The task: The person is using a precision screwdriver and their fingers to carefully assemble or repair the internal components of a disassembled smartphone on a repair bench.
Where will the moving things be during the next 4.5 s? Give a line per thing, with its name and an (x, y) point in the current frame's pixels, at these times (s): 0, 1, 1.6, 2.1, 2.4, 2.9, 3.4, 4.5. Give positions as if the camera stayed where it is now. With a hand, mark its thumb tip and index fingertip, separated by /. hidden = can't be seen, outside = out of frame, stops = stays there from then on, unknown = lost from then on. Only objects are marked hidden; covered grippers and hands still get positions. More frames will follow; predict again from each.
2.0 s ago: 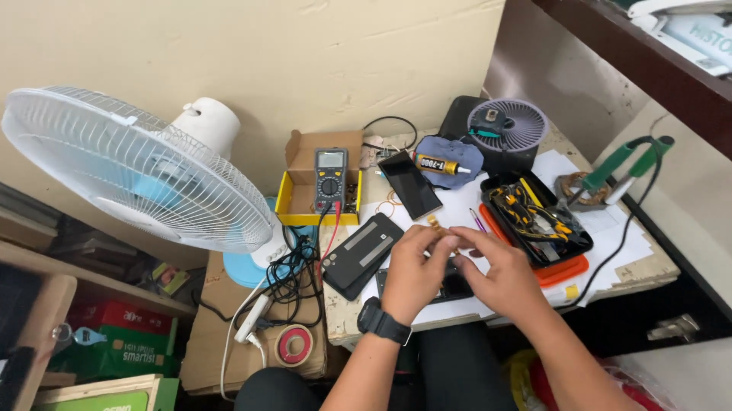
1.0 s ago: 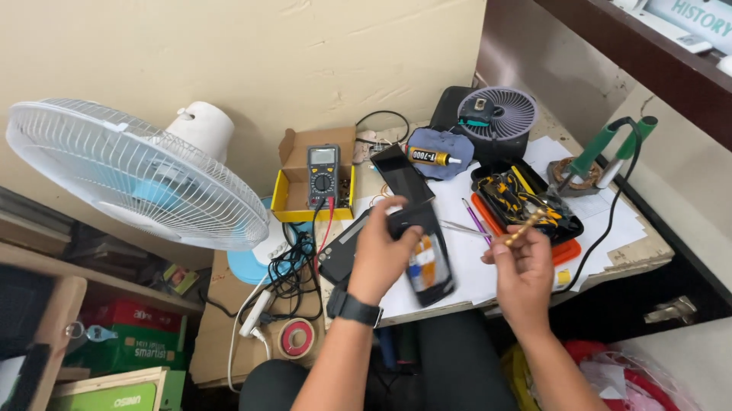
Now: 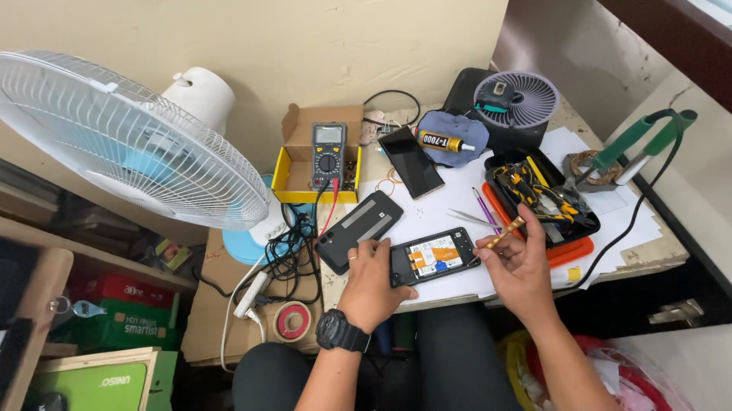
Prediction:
opened black smartphone with exposed battery: (433, 256) (453, 254) stops
gold precision screwdriver: (503, 234) (476, 255) (473, 250) (470, 247) (458, 234) (435, 237) (413, 229) (413, 229)
silver metal tweezers: (471, 218) (471, 218) (471, 218) (471, 218) (471, 218) (480, 242) (489, 268) (481, 264)
left hand: (415, 297)/(385, 243) (479, 270)/(470, 260) (478, 268)/(485, 254) (471, 261)/(480, 245) (475, 261)/(474, 249) (469, 252)/(455, 248) (446, 232)/(437, 236) (448, 231)/(438, 235)
right hand: (484, 253)/(526, 206) (480, 257)/(478, 238) (472, 253)/(466, 233) (470, 250)/(463, 229) (495, 222)/(489, 190) (471, 223)/(461, 217) (498, 277)/(492, 266) (490, 272)/(485, 264)

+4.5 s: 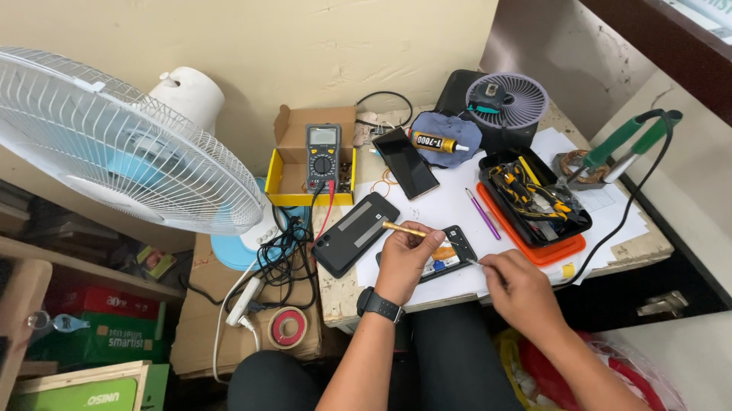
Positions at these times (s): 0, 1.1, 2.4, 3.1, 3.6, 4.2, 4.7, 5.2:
gold precision screwdriver: (408, 231) (418, 239) (472, 215) (465, 228) (463, 232) (461, 230) (424, 223) (398, 225)
silver metal tweezers: (476, 264) (442, 207) (451, 213) (451, 213) (451, 213) (448, 213) (446, 213) (470, 251)
left hand: (444, 232)/(434, 236) (460, 253)/(444, 251) (446, 248)/(459, 236) (445, 249)/(456, 240) (448, 246)/(457, 235) (459, 239)/(460, 233) (454, 232)/(439, 244) (426, 220)/(425, 236)
right hand: (486, 271)/(480, 263) (449, 215)/(434, 202) (475, 218)/(476, 187) (462, 228)/(460, 207) (463, 229)/(461, 210) (461, 230)/(442, 207) (459, 217)/(449, 215) (481, 256)/(476, 251)

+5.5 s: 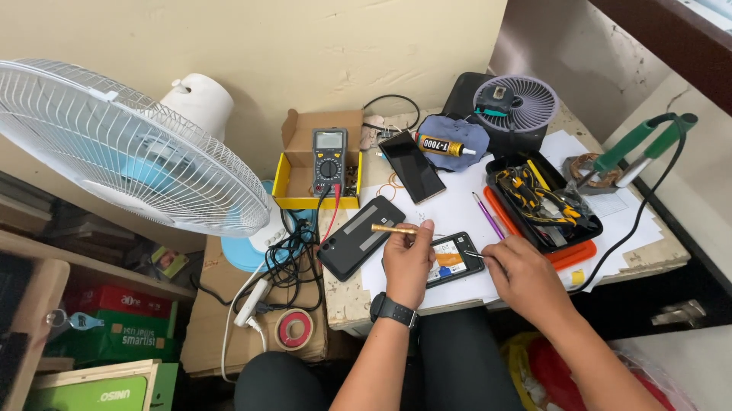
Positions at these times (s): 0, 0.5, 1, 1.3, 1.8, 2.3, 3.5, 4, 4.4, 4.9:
gold precision screwdriver: (399, 229) (396, 230) (385, 232) (395, 231) (436, 223) (460, 219) (465, 227) stops
silver metal tweezers: (475, 255) (471, 238) (459, 224) (451, 215) stops
left hand: (427, 224)/(426, 235) (424, 222)/(426, 235) (412, 218)/(414, 230) (424, 222)/(425, 233) (452, 237)/(454, 233) (454, 236)/(457, 230) stops
right hand: (486, 258)/(482, 255) (479, 244)/(476, 237) (455, 225)/(430, 218) (464, 220)/(446, 204) (438, 233)/(430, 220) (457, 220)/(449, 198) (467, 220)/(460, 203) (458, 227)/(454, 204) stops

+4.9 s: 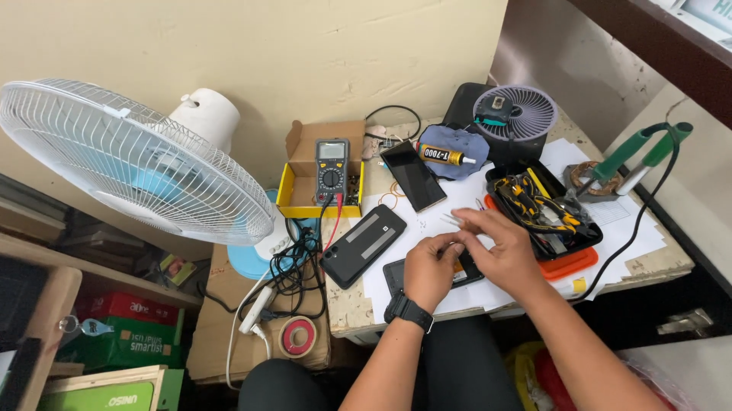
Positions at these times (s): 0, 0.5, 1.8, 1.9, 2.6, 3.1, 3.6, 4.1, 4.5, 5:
gold precision screwdriver: (467, 231) (456, 235) (387, 230) (387, 229) (388, 228) (389, 226) (389, 226) (389, 226) (394, 224) (473, 224)
silver metal tweezers: (451, 219) hidden (468, 255) (468, 256) (459, 233) (468, 249) (469, 251) (461, 235) (455, 222) (465, 226)
left hand: (459, 244)/(460, 237) (460, 244)/(455, 236) (405, 232)/(423, 244) (404, 231)/(422, 243) (404, 231)/(422, 243) (406, 232)/(423, 243) (406, 231)/(424, 243) (405, 230)/(423, 242) (413, 231)/(424, 237) (468, 251)/(463, 232)
right hand: (462, 234)/(456, 214) (461, 233)/(441, 214) (480, 262)/(476, 256) (478, 262)/(475, 257) (470, 240)/(467, 234) (486, 253)/(481, 250) (481, 255)/(478, 251) (453, 231)/(439, 227) (471, 226)/(460, 218) (466, 238)/(463, 227)

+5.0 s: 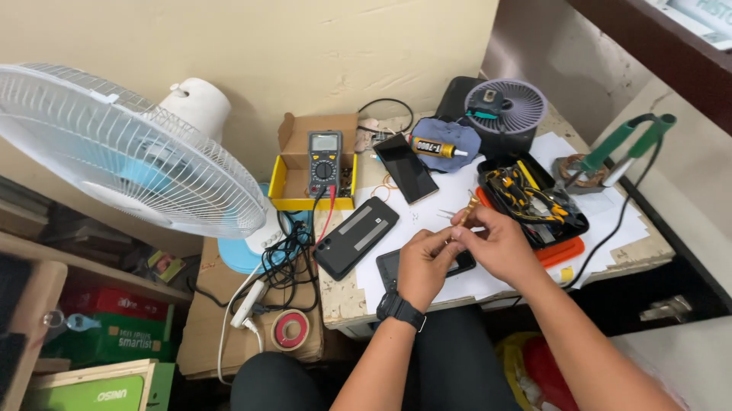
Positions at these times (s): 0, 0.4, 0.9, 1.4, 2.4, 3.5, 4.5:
opened black smartphone with exposed battery: (456, 263) (439, 257) (425, 260) (392, 268) (381, 267) (446, 254) (446, 254)
gold precision screwdriver: (464, 216) (504, 224) (475, 237) (469, 243) (459, 252) (467, 241) (490, 240)
left hand: (459, 243)/(454, 224) (451, 285)/(441, 229) (431, 287)/(425, 235) (439, 263)/(450, 251) (447, 260)/(453, 261) (448, 267)/(448, 266) (437, 252)/(436, 247)
right hand: (457, 230)/(454, 220) (494, 238)/(531, 195) (469, 250)/(492, 206) (466, 258)/(481, 219) (459, 256)/(459, 231) (468, 251)/(468, 225) (493, 242)/(497, 217)

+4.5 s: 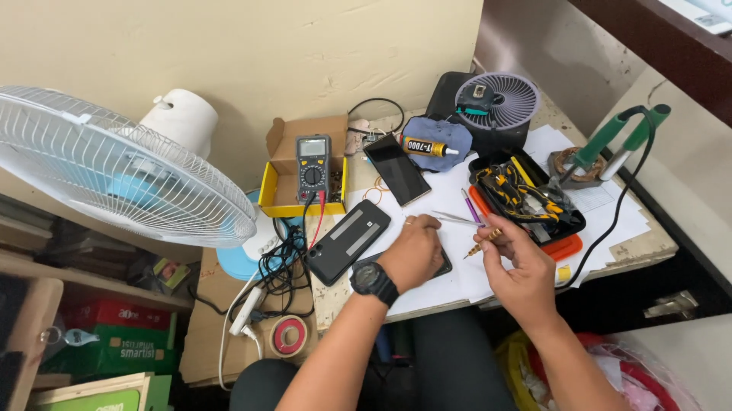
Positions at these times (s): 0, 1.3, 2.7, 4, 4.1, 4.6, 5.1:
gold precision screwdriver: (485, 241) (483, 243) (451, 232) (451, 235) (454, 234) (471, 230) (473, 234)
left hand: (434, 253)/(433, 247) (414, 231)/(412, 214) (450, 253)/(446, 236) (443, 255)/(439, 252) (446, 257)/(442, 251) (440, 250)/(438, 245) (438, 250)/(434, 249)
right hand: (488, 243)/(491, 217) (488, 244)/(491, 218) (443, 237)/(439, 217) (455, 235)/(445, 210) (451, 238)/(445, 214) (478, 229)/(476, 204) (479, 233)/(479, 208)

